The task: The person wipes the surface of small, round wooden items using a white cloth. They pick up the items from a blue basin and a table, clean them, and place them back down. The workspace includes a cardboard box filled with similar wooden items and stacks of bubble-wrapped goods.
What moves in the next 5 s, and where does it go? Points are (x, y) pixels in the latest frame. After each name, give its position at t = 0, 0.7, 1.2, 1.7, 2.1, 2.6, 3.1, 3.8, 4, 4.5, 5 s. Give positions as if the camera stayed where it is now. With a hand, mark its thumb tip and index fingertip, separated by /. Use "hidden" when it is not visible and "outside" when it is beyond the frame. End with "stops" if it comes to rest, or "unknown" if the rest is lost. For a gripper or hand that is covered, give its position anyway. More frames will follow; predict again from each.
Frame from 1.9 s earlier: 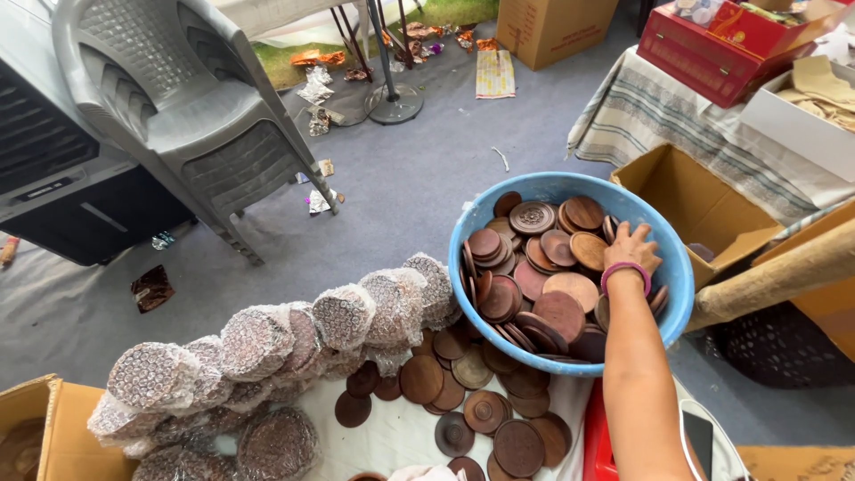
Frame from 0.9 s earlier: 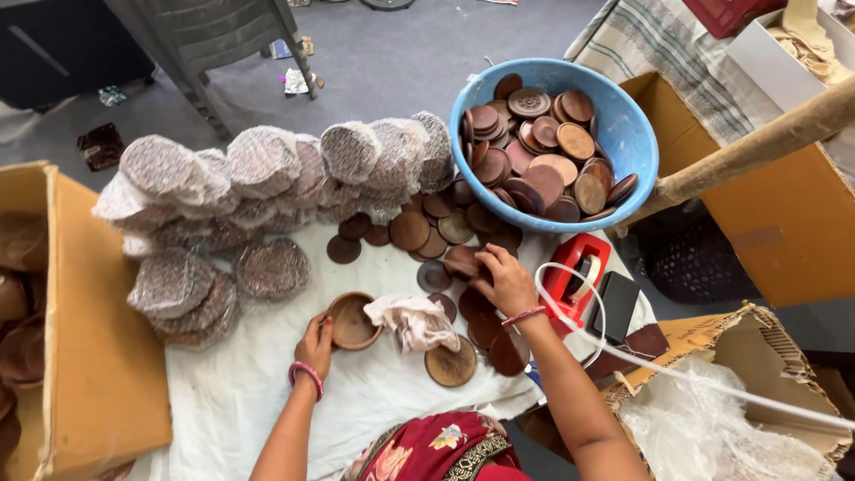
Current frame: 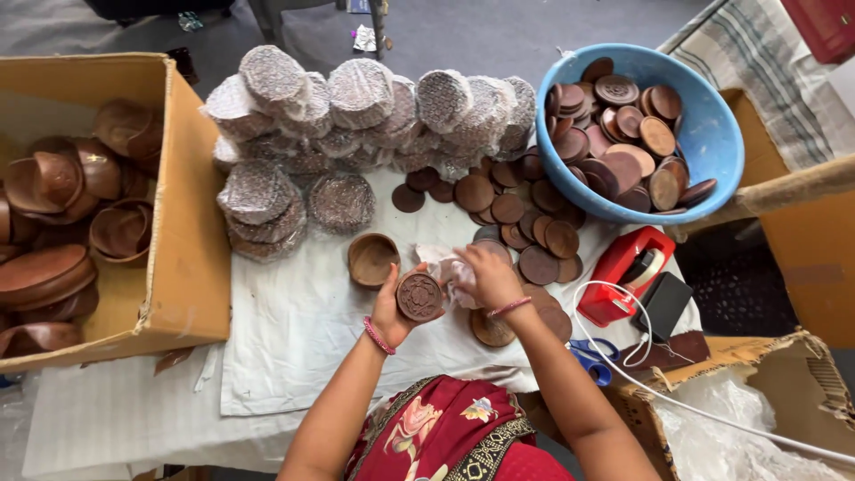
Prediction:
white wiping cloth: (448, 269) (426, 238) (438, 253) (444, 261) (435, 260) (433, 269) (431, 289) (433, 285) (424, 296) (426, 281) (423, 261)
carved dark wooden coaster: (419, 297) (414, 278) (425, 278) hidden hidden hidden (418, 282) (418, 276) (420, 266) (413, 279) (416, 281)
left hand: (391, 263)/(426, 264) (397, 257)/(416, 247) (415, 255)/(432, 246) (413, 257)/(437, 250) (412, 260)/(431, 250) (407, 262)/(424, 251) (408, 262)/(426, 251) (408, 259)/(425, 245) (402, 259)/(417, 246) (407, 259)/(422, 247) (411, 253)/(428, 246)
right hand: (453, 285)/(452, 250) (432, 273)/(423, 254) (434, 264)/(442, 254) (434, 297)/(428, 285) (431, 286)/(425, 276) (424, 298)/(420, 286) (432, 285)/(428, 273) (436, 274)/(434, 266) (425, 285)/(420, 279) (428, 268)/(424, 258) (428, 275)/(424, 265)

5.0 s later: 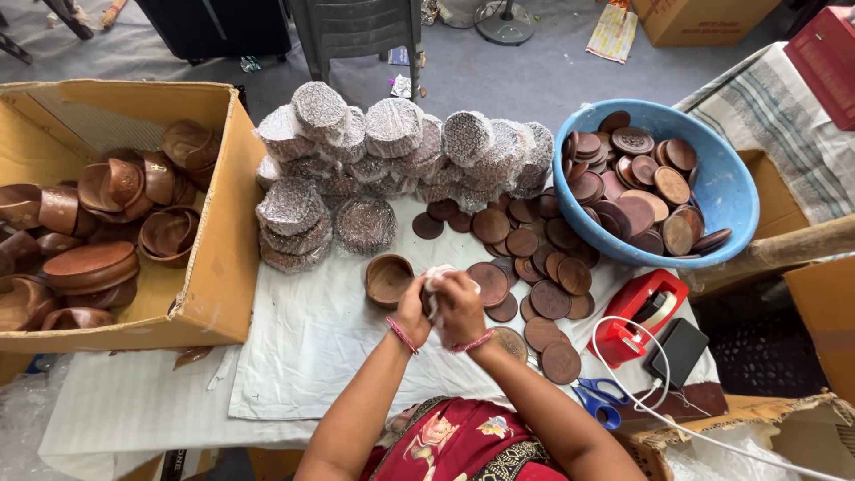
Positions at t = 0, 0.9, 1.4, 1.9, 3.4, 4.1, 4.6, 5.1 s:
white wiping cloth: (436, 286) (441, 310) (438, 320) (442, 277) (418, 304) (454, 287) (440, 301) (446, 284)
carved dark wooden coaster: (427, 301) (432, 294) (433, 292) (433, 300) (427, 282) (430, 286) (428, 289) (431, 294)
right hand: (439, 293)/(435, 283) (443, 291)/(445, 285) (439, 299)/(439, 290) (443, 290)/(440, 282) (426, 308)/(424, 299) (425, 302)/(423, 292) (438, 311)/(435, 300) (450, 297)/(444, 287)

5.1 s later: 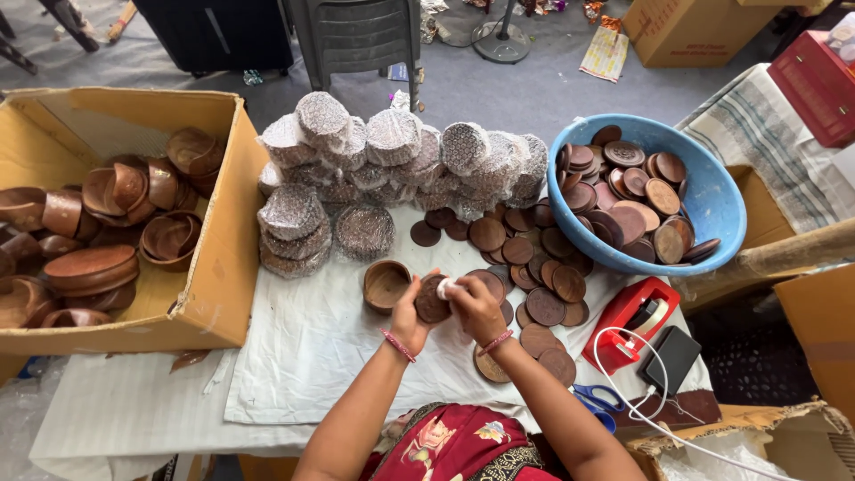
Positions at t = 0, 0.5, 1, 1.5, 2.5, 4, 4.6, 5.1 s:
white wiping cloth: (446, 289) (443, 289) (424, 298) (435, 304) (433, 280) (446, 305) (450, 301) (447, 309)
left hand: (411, 278)/(435, 270) (412, 273)/(432, 264) (410, 275)/(426, 263) (420, 275)/(435, 265) (435, 296)/(434, 288) (438, 295)/(441, 284) stops
right hand: (450, 302)/(445, 292) (445, 298)/(443, 289) (429, 301)/(427, 293) (438, 291)/(436, 282) (443, 295)/(433, 283) (450, 298)/(447, 282) stops

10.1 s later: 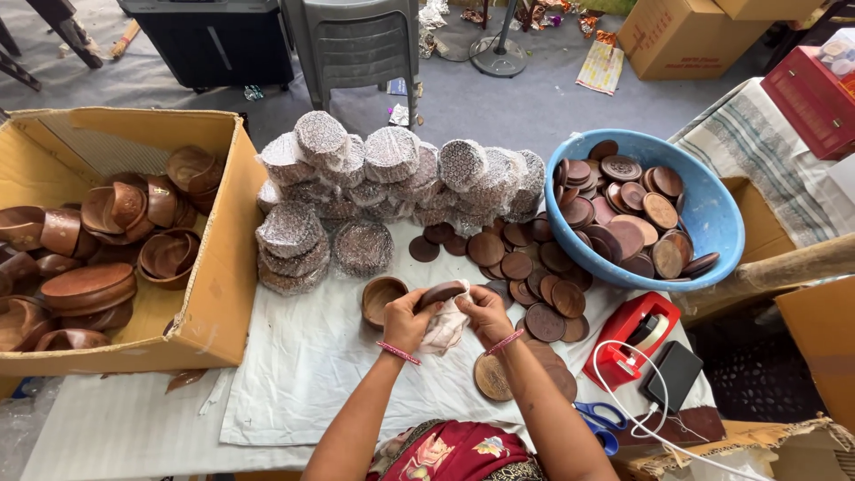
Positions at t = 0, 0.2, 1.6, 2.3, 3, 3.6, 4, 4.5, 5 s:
white wiping cloth: (445, 326) (437, 332) (449, 281) (440, 274) (422, 323) (596, 265) (581, 289) (591, 278) (571, 298)
carved dark wooden coaster: (441, 294) (433, 295) (427, 286) (429, 304) (389, 287) (387, 291) (385, 300) stops
left hand: (441, 306)/(438, 293) (434, 300)/(432, 297) (397, 282)/(427, 273) (410, 284)/(425, 280) (405, 282)/(380, 255) (411, 316)/(402, 279) (418, 338)/(427, 301) (438, 348)/(439, 314) (438, 355)/(439, 325)
right hand: (458, 301)/(454, 292) (450, 306)/(446, 301) (432, 317)/(426, 299) (439, 310)/(442, 287) (448, 331)/(436, 310) (609, 283)/(603, 267) (529, 294)/(560, 259) (573, 288)/(588, 282) (562, 314)/(572, 293)

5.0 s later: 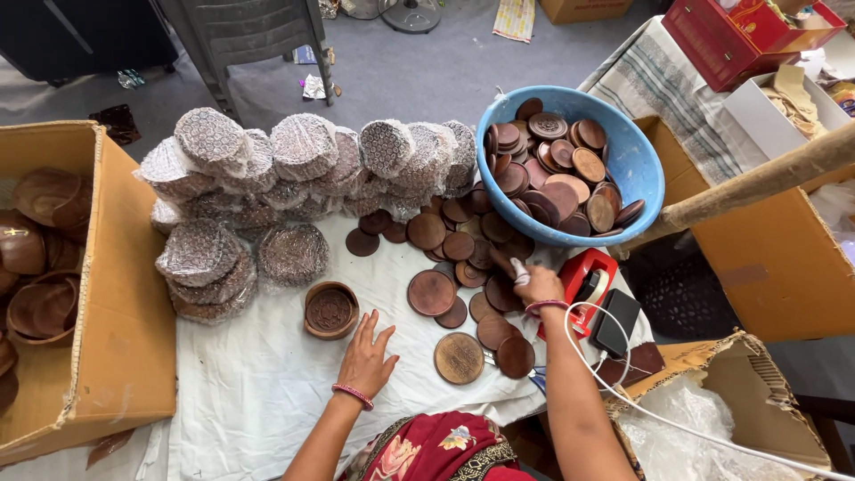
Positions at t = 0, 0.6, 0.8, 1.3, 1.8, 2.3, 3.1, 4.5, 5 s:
white wiping cloth: (520, 273) (424, 278) (408, 310) (404, 319) (410, 307) (404, 319) (416, 313) (388, 299) (380, 279)
plain brown wooden coaster: (502, 262) (408, 320) (404, 321) (394, 324) (384, 326) (385, 328) (386, 329) hidden (359, 301)
left hand: (396, 358)/(392, 327) (383, 305)/(398, 296) (361, 308)/(388, 299) (356, 310)/(395, 304) (356, 311)/(393, 305) (355, 310)/(386, 307) (359, 313)/(395, 305) (350, 287)/(387, 278) (348, 290)/(336, 278)
right hand: (514, 290)/(520, 267) (421, 282)/(423, 267) (379, 342)/(375, 311) (383, 366)/(378, 322) (390, 345)/(392, 306) (376, 366)/(376, 320) (387, 353)/(394, 307) (384, 335)/(381, 303) (383, 301)/(382, 279)

